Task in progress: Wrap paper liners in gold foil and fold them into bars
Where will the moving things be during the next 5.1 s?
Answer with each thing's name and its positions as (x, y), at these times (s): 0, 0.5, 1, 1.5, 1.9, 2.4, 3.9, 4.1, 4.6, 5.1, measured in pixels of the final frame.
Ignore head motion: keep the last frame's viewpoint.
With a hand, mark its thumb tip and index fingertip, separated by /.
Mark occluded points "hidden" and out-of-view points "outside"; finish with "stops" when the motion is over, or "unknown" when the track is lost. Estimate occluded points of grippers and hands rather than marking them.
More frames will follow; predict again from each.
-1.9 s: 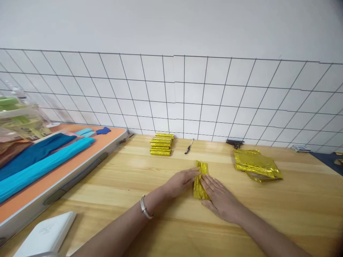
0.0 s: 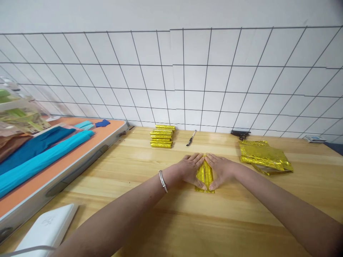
left hand: (202, 186)/(205, 158) (204, 190)/(208, 159) (205, 191)/(205, 162) (206, 192)/(207, 162) (205, 191)/(209, 165) (206, 190)/(210, 164) (209, 205)/(211, 179) unknown
right hand: (212, 189)/(205, 157) (214, 192)/(205, 157) (214, 189)/(206, 157) (214, 190)/(206, 156) (214, 190)/(206, 157) (207, 172)/(201, 157) (209, 187)/(201, 159) (209, 181)/(200, 160) (207, 168)/(199, 158) (208, 160)/(203, 150)

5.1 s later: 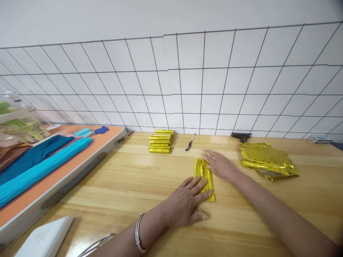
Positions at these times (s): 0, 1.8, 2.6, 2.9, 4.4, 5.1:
right hand: (207, 166)/(202, 155) (216, 199)/(208, 198) (213, 194)/(212, 197) (213, 191)/(214, 196) (215, 190)/(216, 193) (220, 189)/(219, 189)

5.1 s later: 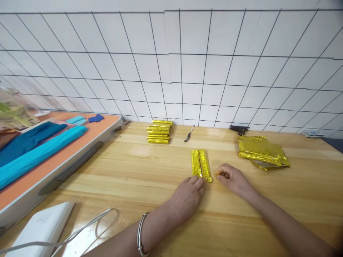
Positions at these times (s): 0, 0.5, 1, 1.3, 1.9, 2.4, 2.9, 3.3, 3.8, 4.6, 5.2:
folded gold foil wrapper: (202, 165) (202, 165) (201, 166) (200, 165) (200, 166) (201, 165) (200, 166) (200, 166) (201, 167) (200, 164) (213, 185)
left hand: (201, 195)/(207, 188) (210, 203)/(207, 190) (218, 217)/(208, 188) (217, 216)/(208, 186) (193, 181)/(194, 179) (192, 180)/(191, 183) (193, 180)/(192, 181) (199, 193)/(202, 192) (207, 201)/(205, 190) (203, 203)/(204, 186) (202, 192)/(198, 192)
right hand: (219, 177)/(217, 178) (216, 190)/(211, 181) (216, 191)/(209, 181) (215, 191)/(207, 182) (216, 190)/(206, 181) (217, 190)/(207, 182) (216, 190)/(207, 182) (217, 191)/(207, 183) (221, 192)/(211, 182) (212, 195)/(203, 183) (201, 225)/(194, 213)

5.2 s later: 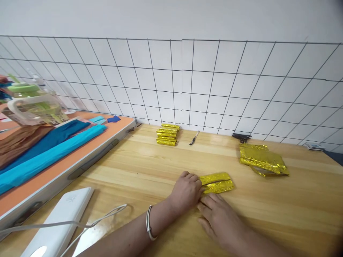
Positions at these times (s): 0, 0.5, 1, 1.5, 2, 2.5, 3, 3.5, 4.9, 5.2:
folded gold foil wrapper: (214, 183) (211, 182) (198, 180) (197, 179) (196, 180) (196, 180) (196, 179) (195, 178) (195, 174) (195, 174)
left hand: (204, 189)/(201, 189) (195, 178)/(201, 174) (193, 167)/(200, 164) (189, 175)/(194, 167) (192, 199)/(193, 167) (191, 200)/(193, 166) (191, 199)/(194, 167) (191, 201)/(195, 172) (190, 184)/(188, 188) (190, 184)/(188, 187)
right hand: (202, 216)/(197, 206) (221, 203)/(219, 182) (207, 180)/(203, 168) (199, 179)/(197, 165) (200, 193)/(197, 164) (201, 197)/(198, 165) (211, 184)/(204, 170) (208, 191)/(200, 189) (205, 186)/(206, 190) (204, 184)/(207, 189)

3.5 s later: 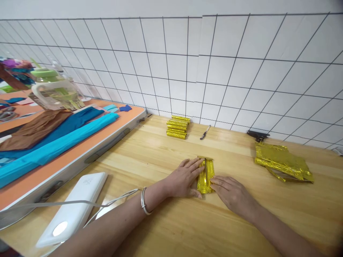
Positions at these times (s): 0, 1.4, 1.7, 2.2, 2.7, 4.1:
left hand: (202, 199)/(206, 169) (200, 181)/(198, 185) (200, 181)/(198, 183) (207, 199)/(213, 190) (199, 187)/(203, 180) (203, 186)/(199, 186)
right hand: (220, 191)/(211, 187) (217, 185)/(218, 189) (215, 183)/(219, 188) (214, 183)/(217, 187) (215, 186)/(216, 185) (214, 185)/(214, 188)

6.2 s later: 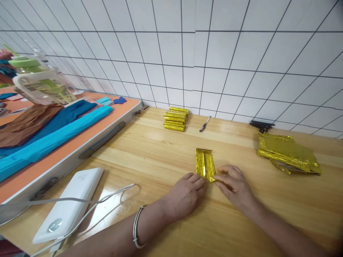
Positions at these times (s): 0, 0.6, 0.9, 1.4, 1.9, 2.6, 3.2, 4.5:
folded gold foil wrapper: (205, 165) (206, 164) (205, 166) (205, 165) (205, 166) (204, 177) stops
left hand: (203, 194)/(206, 191) (204, 196)/(208, 189) (206, 202)/(210, 190) (195, 200)/(204, 192) (197, 203)/(202, 196) (188, 187)/(189, 165) (196, 190)/(199, 170) (188, 181)/(193, 173)
right hand: (220, 180)/(215, 177) (219, 192)/(213, 183) (214, 195)/(209, 181) (213, 197)/(209, 181) (224, 198)/(215, 183) (222, 180)/(220, 168) (221, 178)/(219, 166) (221, 190)/(219, 170)

